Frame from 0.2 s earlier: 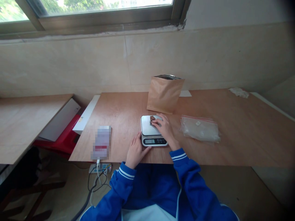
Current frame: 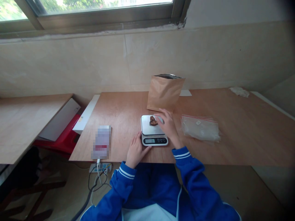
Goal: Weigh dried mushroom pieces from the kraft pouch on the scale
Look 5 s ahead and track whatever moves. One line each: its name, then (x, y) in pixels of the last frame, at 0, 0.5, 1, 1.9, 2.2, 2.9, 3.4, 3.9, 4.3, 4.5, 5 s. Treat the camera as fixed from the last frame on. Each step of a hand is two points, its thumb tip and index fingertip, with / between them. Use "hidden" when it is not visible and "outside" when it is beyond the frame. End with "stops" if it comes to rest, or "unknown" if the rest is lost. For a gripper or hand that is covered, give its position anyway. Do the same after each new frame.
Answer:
kraft paper pouch: (165, 93) (165, 93) (164, 94) (163, 101) (162, 101) (162, 101) (162, 102) (161, 101) (164, 94) stops
smartphone with white charging cable: (102, 142) (102, 142) (102, 142) (102, 142) (102, 142) (102, 139) (96, 140) (90, 142) stops
dark round dried mushroom piece: hidden hidden hidden hidden hidden hidden (165, 91) (168, 89) (176, 86) (157, 120) (149, 126)
left hand: (150, 146)/(143, 131) (150, 146)/(143, 131) (150, 146)/(143, 132) (150, 146)/(143, 132) (146, 145)/(134, 131) (109, 143)/(85, 140) (103, 143)/(79, 142) (112, 139)/(101, 134) (148, 148)/(142, 134) (149, 146)/(141, 131) (149, 146)/(142, 132)
right hand: (157, 117)/(155, 116) (156, 87)/(155, 89) (157, 90)/(155, 81) (163, 94)/(164, 94) unknown

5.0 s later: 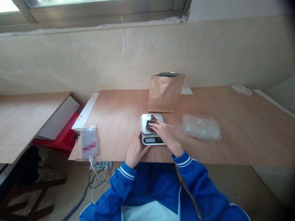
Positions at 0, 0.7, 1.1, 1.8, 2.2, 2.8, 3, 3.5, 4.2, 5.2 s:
kraft paper pouch: (165, 93) (165, 93) (165, 93) (165, 93) (165, 93) (165, 93) (165, 94) (155, 114) (148, 111) (147, 107)
left hand: (149, 145)/(142, 131) (149, 145)/(143, 131) (149, 145)/(143, 131) (149, 145)/(143, 132) (149, 145)/(143, 132) (149, 145)/(143, 132) (146, 145)/(141, 132) (150, 120)/(143, 111) (138, 116)/(139, 112) (134, 103)/(134, 100)
right hand: (151, 127)/(149, 125) (161, 123)/(162, 120) (162, 120)/(163, 120) (166, 122)/(163, 121) (174, 110)/(170, 106) (166, 86)/(167, 76) (166, 87)/(164, 84) (159, 128)/(153, 130) (146, 120)/(139, 118) (170, 119)/(167, 117)

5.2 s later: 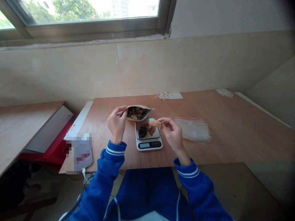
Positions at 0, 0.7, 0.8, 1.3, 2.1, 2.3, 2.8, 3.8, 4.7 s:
kraft paper pouch: (138, 113) (134, 105) (134, 105) (134, 103) (133, 100) (137, 103) (142, 114) (141, 116) (140, 117)
dark and tan dried mushroom piece: (156, 124) (146, 121) (146, 121) (147, 122) (147, 122) (147, 122) hidden hidden hidden
left hand: (126, 109)/(126, 107) (118, 100)/(122, 101) (119, 101)/(122, 101) (123, 107)/(122, 108) (128, 106)/(121, 100) (127, 107)/(125, 103) (137, 120)/(139, 114) (134, 119)/(136, 114) (131, 119)/(133, 115)
right hand: (160, 123)/(158, 121) (144, 120)/(145, 119) (145, 119)/(146, 119) (169, 125)/(166, 126) (164, 122)/(162, 119) (150, 106)/(147, 95) (145, 128)/(139, 126) (140, 124)/(137, 118) (135, 132)/(133, 131)

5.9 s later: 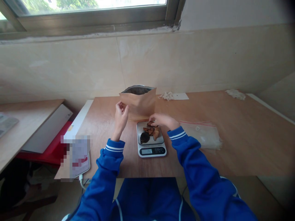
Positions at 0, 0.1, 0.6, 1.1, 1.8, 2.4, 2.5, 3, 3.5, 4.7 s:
brown curled dried mushroom piece: (148, 131) (148, 131) (149, 131) (145, 125) (121, 135) (122, 134) (122, 134) (125, 133) stops
dark and tan dried mushroom piece: (150, 123) (151, 122) (165, 125) (163, 127) (163, 127) (163, 127) (163, 127) (166, 127) (167, 124) (150, 141)
pale cream dried mushroom piece: hidden hidden hidden (164, 119) (148, 124) (147, 127) stops
left hand: (128, 106)/(123, 102) (128, 111)/(123, 106) (151, 135)/(148, 127) (148, 127)/(145, 122) (126, 135)/(120, 132) (127, 136)/(122, 132) (127, 136)/(123, 132) (128, 136)/(125, 131) stops
right hand: (151, 124)/(150, 123) (152, 123)/(151, 122) (165, 125)/(164, 126) (163, 121)/(158, 118) (146, 127)/(142, 125) (160, 120)/(156, 120) (165, 121)/(160, 120) (165, 128)/(162, 125) (165, 126)/(166, 123) (162, 149)/(157, 145)

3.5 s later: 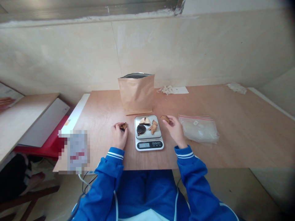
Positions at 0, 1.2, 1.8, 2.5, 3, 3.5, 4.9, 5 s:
brown curled dried mushroom piece: (123, 126) (122, 126) (123, 127) (123, 127) (123, 127) (123, 126) (141, 130) (138, 130)
dark and tan dried mushroom piece: (165, 118) (148, 135) (147, 135) (146, 135) (163, 130) hidden (170, 134) (170, 134)
left hand: (126, 129)/(123, 124) (126, 129)/(122, 124) (125, 129)/(122, 125) (126, 129)/(124, 124) (125, 129)/(122, 124) (125, 127)/(122, 124) (137, 134)/(138, 130) (136, 133)/(136, 130)
right hand: (164, 120)/(165, 118) (159, 142)/(155, 139) (171, 145)/(164, 142) (147, 138)/(145, 134) (165, 136)/(164, 136) (156, 134)/(152, 130) (153, 130)/(149, 129) (149, 130)/(146, 125)

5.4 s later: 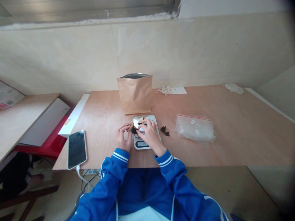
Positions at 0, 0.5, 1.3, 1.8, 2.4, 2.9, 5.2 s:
kraft paper pouch: (136, 94) (136, 94) (136, 94) (136, 94) (137, 94) (138, 105) (140, 112)
brown curled dried mushroom piece: (130, 127) (141, 130) (139, 126) (139, 126) (139, 126) (139, 126) hidden
dark round dried mushroom piece: (135, 130) (164, 119) stops
dark and tan dried mushroom piece: (165, 131) (165, 131) (159, 130) (141, 132) (143, 132) (143, 132) hidden
left hand: (130, 130)/(129, 127) (138, 133)/(142, 129) (121, 130)/(123, 128) (122, 131)/(123, 129) (124, 77)/(121, 76) (126, 100)/(127, 98) (129, 116)/(130, 113)
right hand: (138, 130)/(139, 129) (169, 119)/(169, 117) (161, 133)/(161, 131) (144, 135)/(143, 136) (176, 147)/(172, 141) (155, 127)/(146, 120) unknown

